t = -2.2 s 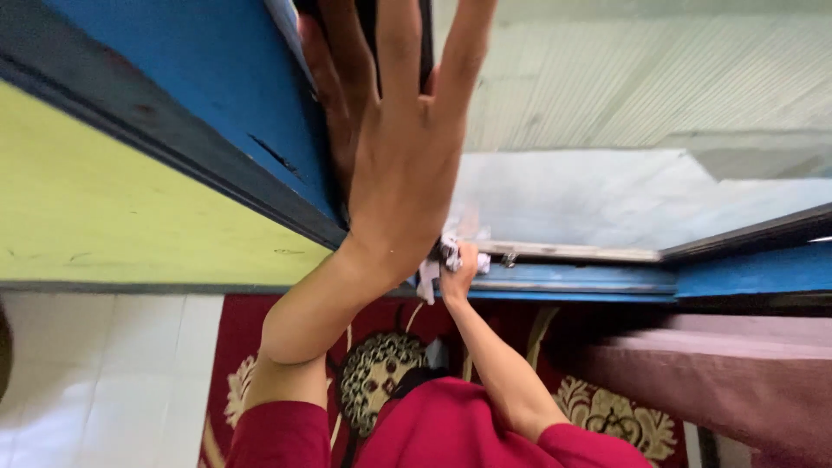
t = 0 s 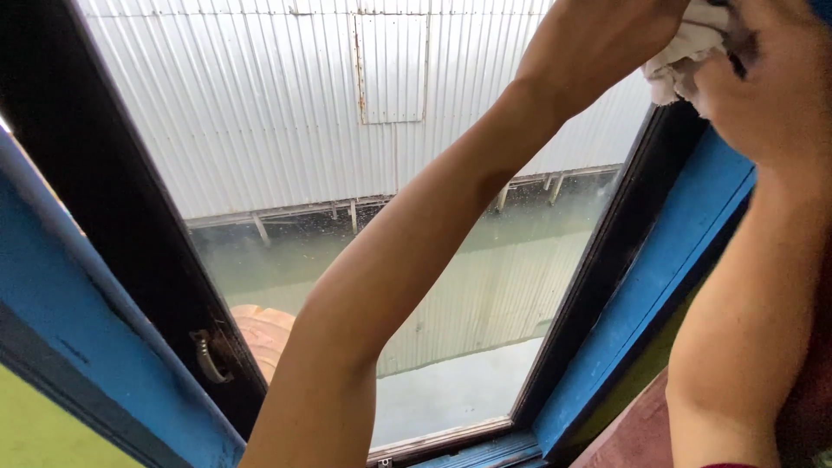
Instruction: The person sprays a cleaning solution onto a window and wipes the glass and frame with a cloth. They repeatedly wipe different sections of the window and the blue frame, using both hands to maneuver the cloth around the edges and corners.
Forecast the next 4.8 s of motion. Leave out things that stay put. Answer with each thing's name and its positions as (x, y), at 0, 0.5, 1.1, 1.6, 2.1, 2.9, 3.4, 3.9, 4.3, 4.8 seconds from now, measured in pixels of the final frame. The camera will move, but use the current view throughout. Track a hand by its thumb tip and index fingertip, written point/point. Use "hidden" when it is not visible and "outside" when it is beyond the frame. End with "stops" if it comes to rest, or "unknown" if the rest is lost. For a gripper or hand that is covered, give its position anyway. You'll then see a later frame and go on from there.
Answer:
crumpled white wiping cloth: (685, 49) (661, 73) (615, 176) (559, 285) (516, 375) (489, 429) (533, 286) (628, 38) outside (618, 75)
right hand: (708, 54)/outside (699, 29)/(703, 67) (613, 184)/(622, 167) (560, 293)/(562, 300) (518, 380)/(521, 386) (495, 435)/(497, 436) (541, 304)/(561, 298) (631, 17)/outside (634, 23)/outside (615, 88)/(611, 48)

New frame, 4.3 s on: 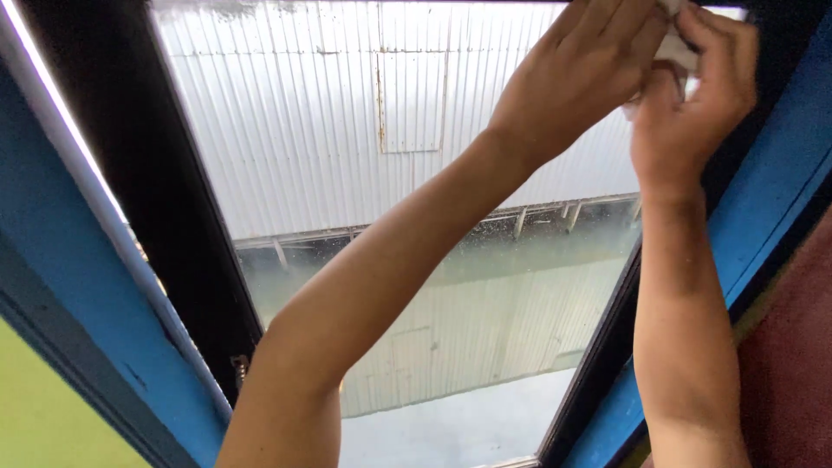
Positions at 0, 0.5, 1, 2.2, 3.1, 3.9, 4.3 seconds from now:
crumpled white wiping cloth: (671, 49) (655, 119) (593, 228) (502, 442) (503, 450) (606, 50) (612, 53)
left hand: (617, 29)/(645, 30) (610, 100)/(625, 110) (562, 231)/(568, 241) (489, 450)/(495, 450) (492, 453)/(493, 457) (530, 36)/(568, 31) (544, 28)/(578, 20)
right hand: (669, 73)/(675, 17) (650, 130)/(646, 95) (603, 244)/(602, 231) (502, 444)/(511, 452) (505, 457)/(511, 450) (609, 69)/(626, 22) (616, 61)/(626, 11)

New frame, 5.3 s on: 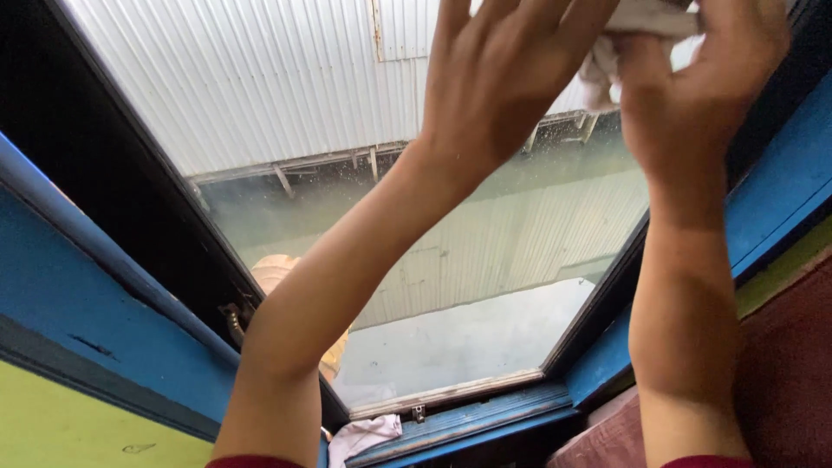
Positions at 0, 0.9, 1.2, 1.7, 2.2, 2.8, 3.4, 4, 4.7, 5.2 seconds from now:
crumpled white wiping cloth: (630, 29) (521, 257) (504, 301) (479, 365) (472, 387) (517, 291) outside outside (509, 134) (484, 261)
right hand: (638, 40)/(664, 31) (534, 257)/(532, 254) (514, 302)/(508, 304) (485, 363)/(486, 366) (482, 399)/(478, 392) (503, 295)/(524, 285) outside outside (553, 125)/(531, 106) (504, 256)/(496, 252)

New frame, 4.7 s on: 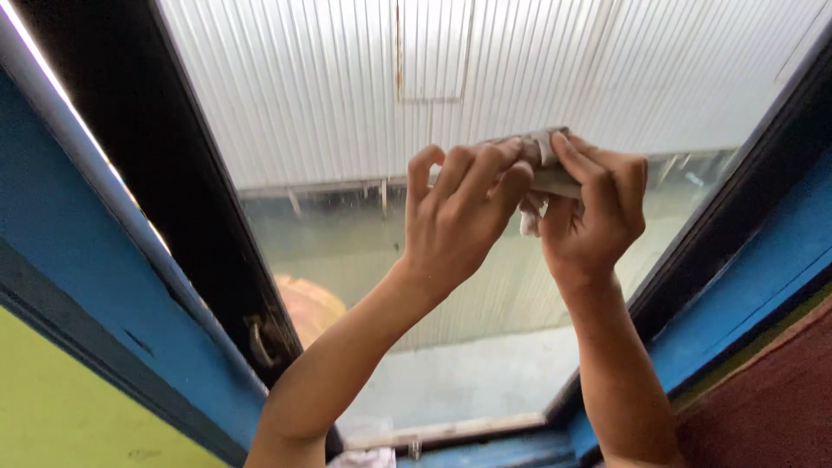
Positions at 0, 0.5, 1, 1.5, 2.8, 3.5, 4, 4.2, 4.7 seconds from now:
crumpled white wiping cloth: (538, 166) (501, 288) (480, 367) (459, 412) (516, 129) outside (472, 138) (464, 203) (448, 335)
left hand: (504, 149)/(514, 176) (478, 289)/(485, 295) (459, 366)/(469, 371) (447, 422)/(455, 422) (471, 141)/(492, 132) outside (390, 115)/(433, 145) (432, 183)/(441, 198) (437, 341)/(439, 341)
right hand: (578, 162)/(559, 143) (519, 286)/(512, 281) (488, 366)/(485, 365) (465, 420)/(467, 418) (505, 145)/(543, 125) outside (489, 122)/(484, 115) (477, 189)/(473, 192) (455, 334)/(458, 337)

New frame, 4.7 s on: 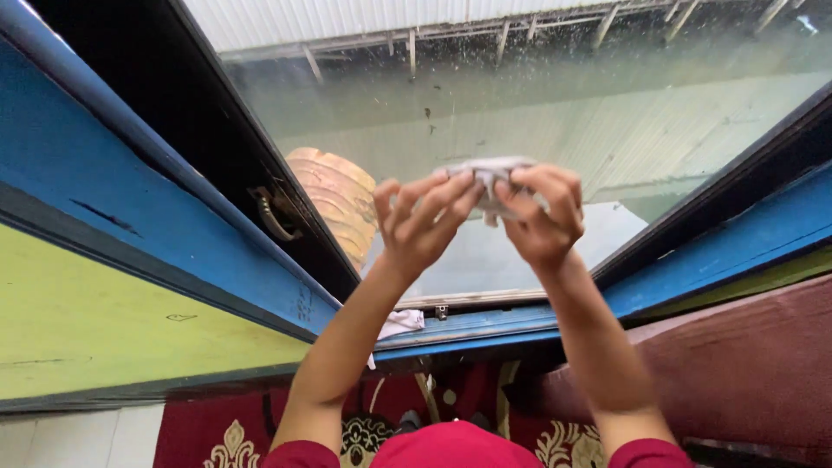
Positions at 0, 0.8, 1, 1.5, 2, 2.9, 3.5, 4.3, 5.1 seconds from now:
crumpled white wiping cloth: (487, 183) (463, 283) (459, 296) (458, 298) (472, 256) hidden outside (420, 117) (433, 252)
left hand: (475, 190)/(477, 189) (451, 284)/(457, 284) (448, 294)/(454, 297) (449, 302)/(453, 303) (450, 261)/(464, 253) unknown
right hand: (497, 183)/(500, 187) (468, 284)/(470, 289) (465, 298)/(467, 305) (466, 305)/(466, 310) (476, 265)/(478, 255) unknown

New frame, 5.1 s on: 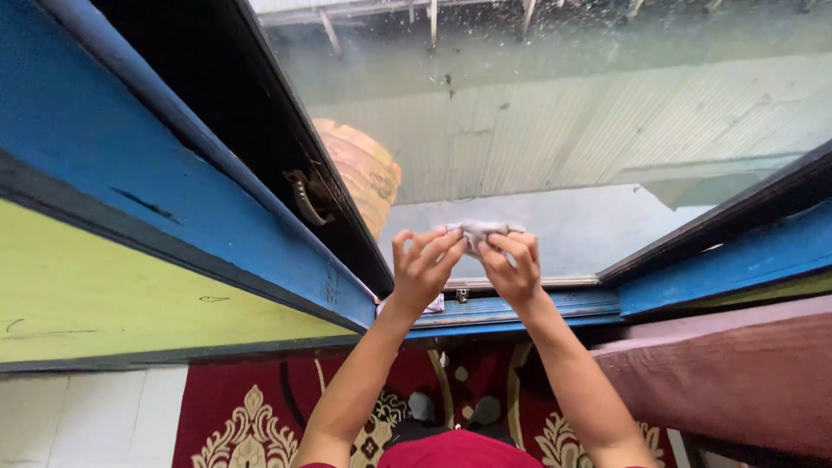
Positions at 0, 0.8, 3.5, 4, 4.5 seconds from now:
crumpled white wiping cloth: (473, 237) (458, 282) hidden hidden outside
left hand: (457, 243)/(467, 242) (446, 285)/(450, 287) unknown
right hand: (479, 241)/(480, 245) (464, 288)/(465, 290) unknown

